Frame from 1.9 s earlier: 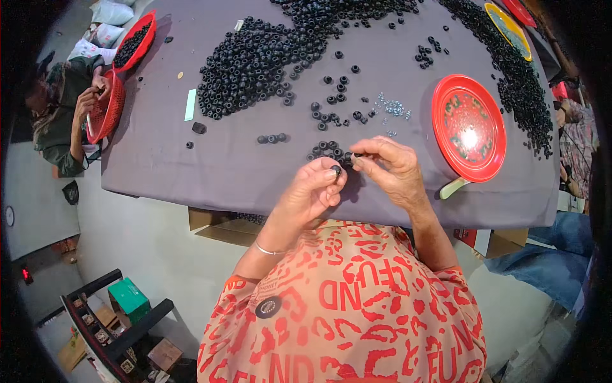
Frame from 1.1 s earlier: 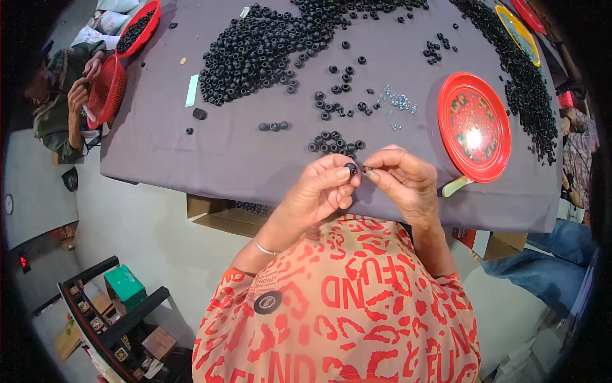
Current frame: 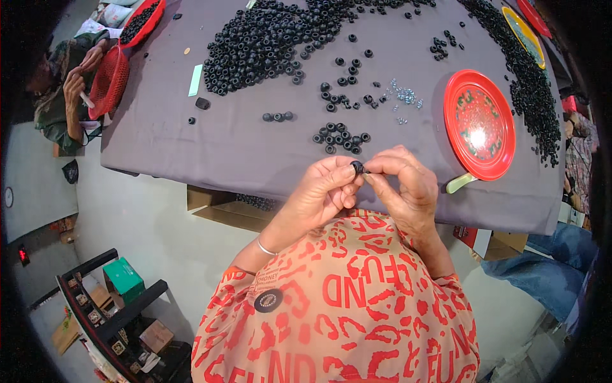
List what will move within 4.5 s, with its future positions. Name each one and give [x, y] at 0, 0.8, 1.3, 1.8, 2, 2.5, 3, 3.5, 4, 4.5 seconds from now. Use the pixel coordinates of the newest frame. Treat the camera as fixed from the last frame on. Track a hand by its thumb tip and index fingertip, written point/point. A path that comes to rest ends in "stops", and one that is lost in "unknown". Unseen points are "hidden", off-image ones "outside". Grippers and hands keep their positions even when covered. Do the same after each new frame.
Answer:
black plastic bead: [357, 168] [352, 175] [350, 190] [334, 210] [320, 184] [286, 125] stops
black plastic bead: [368, 99] [368, 99] [368, 99] [368, 99] [368, 99] [368, 97] [356, 163] [364, 169] [351, 204] [337, 170]
left hand: [346, 167]/[354, 165] [343, 172]/[351, 172] [340, 186]/[347, 188] [332, 210]/[334, 211] [296, 161]/[295, 161] [272, 127]/[260, 122] [342, 158]/[356, 161] [349, 161]/[362, 171] [345, 202]/[349, 207] [329, 168]/[334, 172]
right hand: [369, 175]/[374, 166] [366, 179]/[369, 169] [357, 200]/[351, 187] [337, 219]/[335, 209] [364, 152]/[362, 144] [373, 104]/[371, 97] [360, 170]/[359, 156] [365, 180]/[364, 164] [356, 210]/[353, 198] [407, 125]/[410, 120]

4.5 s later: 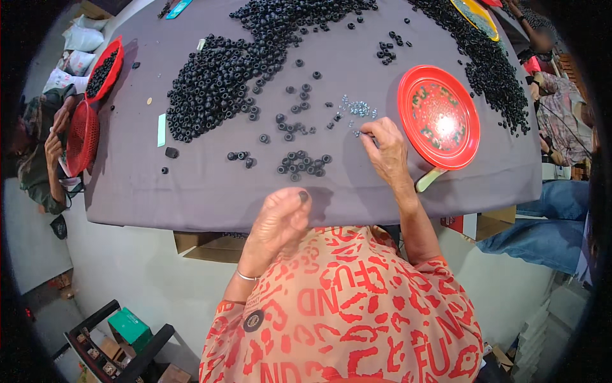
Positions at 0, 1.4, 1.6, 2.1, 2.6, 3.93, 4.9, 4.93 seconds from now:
black plastic bead: [303, 196] [312, 214] [315, 225] [316, 232] [301, 210] [317, 201] [313, 227] [313, 229]
left hand: [296, 195]/[302, 198] [312, 217]/[312, 209] [312, 228]/[314, 219] [312, 231]/[321, 230] [297, 210]/[303, 215] [309, 201]/[322, 197] [308, 224]/[313, 220] [309, 225]/[314, 222]
right hand: [367, 136]/[368, 130] [329, 210]/[326, 206] [328, 220]/[328, 214] [322, 238]/[319, 224] [344, 132]/[340, 126] [334, 201]/[334, 195] [324, 226]/[317, 212] [324, 229]/[315, 215]

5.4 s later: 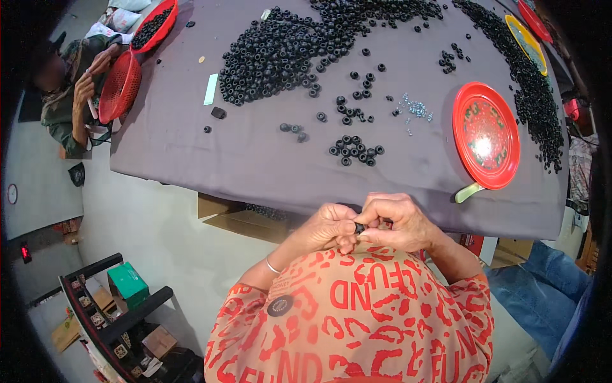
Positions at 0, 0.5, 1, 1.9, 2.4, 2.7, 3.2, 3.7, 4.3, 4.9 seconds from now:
black plastic bead: hidden hidden hidden hidden [350, 112] [350, 143] [361, 172] [368, 185] [369, 186] [366, 198]
left hand: [351, 221]/[358, 229] [332, 174]/[327, 174] [310, 128]/[308, 120] [328, 113]/[325, 107] [351, 116]/[349, 109] [340, 143]/[346, 135] [352, 171]/[362, 162] [357, 180]/[365, 173] [358, 183]/[367, 178] [357, 192]/[363, 184]
right hand: [363, 236]/[364, 227] [363, 182]/[363, 173] [410, 138]/[413, 130] [416, 138]/[419, 134] [415, 138]/[419, 134] [415, 137]/[420, 134] [397, 164]/[399, 159] [387, 193]/[391, 186] [384, 195]/[387, 189] [374, 202]/[377, 194]

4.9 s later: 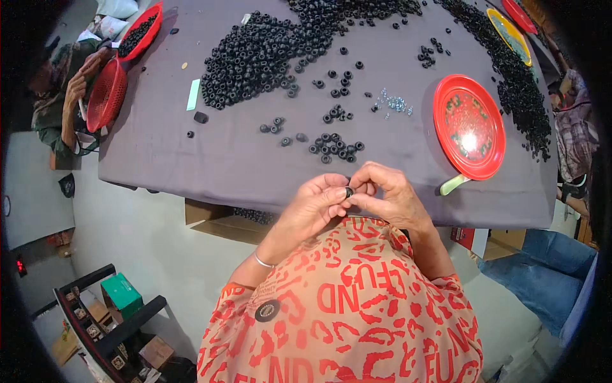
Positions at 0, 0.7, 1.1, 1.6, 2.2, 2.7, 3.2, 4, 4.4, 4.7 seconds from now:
black plastic bead: [348, 192] [349, 175] [349, 177] [348, 182] [348, 192] [333, 186] [320, 169] [346, 170] [349, 174] [346, 177]
small black plastic plug: hidden hidden hidden hidden hidden hidden [357, 114] [365, 175] [357, 178] hidden
left hand: [339, 186]/[345, 178] [337, 173]/[343, 167] [336, 176]/[341, 170] [335, 179]/[340, 173] [338, 189]/[346, 184] [324, 185]/[332, 184] [312, 169]/[321, 166] [335, 170]/[345, 168] [337, 173]/[347, 171] [338, 177]/[345, 178]
right hand: [356, 196]/[359, 187] [361, 182]/[364, 175] [359, 183]/[362, 178] [357, 188]/[362, 184] [350, 198]/[350, 192] [356, 156]/[353, 147] [357, 117]/[362, 112] [366, 184]/[370, 169] [360, 182]/[367, 174] [357, 182]/[361, 176]

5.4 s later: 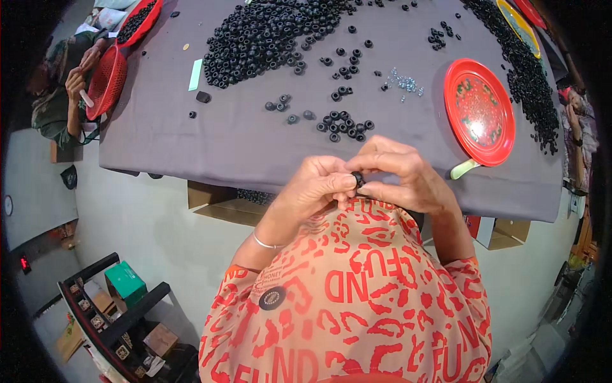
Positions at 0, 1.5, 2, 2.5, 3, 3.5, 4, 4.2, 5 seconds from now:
black plastic bead: hidden hidden hidden [338, 107] [348, 143] [355, 147] [362, 154] [361, 157] [336, 178]
left hand: [348, 176]/[351, 179] [294, 115]/[290, 109] [307, 105]/[301, 96] [335, 110]/[336, 101] [337, 143]/[345, 131] [345, 148]/[352, 139] [347, 151]/[355, 144] [349, 154]/[355, 147] [332, 175]/[336, 180]
right hand: [364, 184]/[357, 163] [405, 111]/[409, 106] [403, 115]/[403, 108] [402, 118]/[405, 113] [383, 143]/[382, 133] [377, 157]/[379, 150] [374, 162]/[376, 154] [371, 167]/[373, 159] [396, 98]/[394, 92]

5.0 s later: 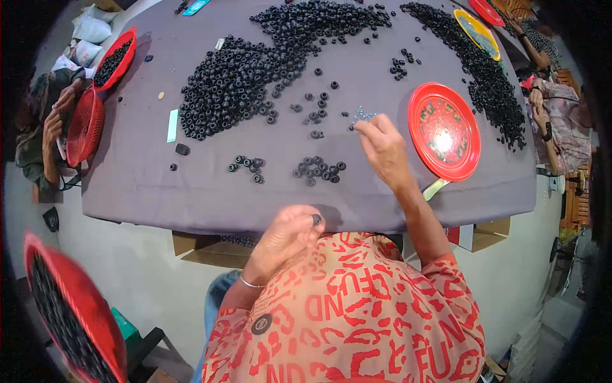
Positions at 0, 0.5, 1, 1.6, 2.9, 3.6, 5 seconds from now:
black plastic bead: [316, 219] [318, 205] [332, 199] [348, 197] [350, 237] [343, 250] hidden
small black plastic plug: [352, 127] [351, 149] [351, 171] [366, 199] hidden hidden hidden
left hand: [311, 217]/[315, 221] [311, 202]/[319, 204] [322, 197]/[331, 199] [337, 195]/[346, 197] [343, 234]/[346, 230] [338, 246]/[340, 251] [260, 165]/[254, 157]
right hand: [363, 134]/[360, 128] [356, 146]/[356, 143] [355, 173]/[354, 166] [368, 204]/[367, 193] [356, 247]/[348, 226] [347, 262]/[350, 247] [336, 196]/[335, 193]

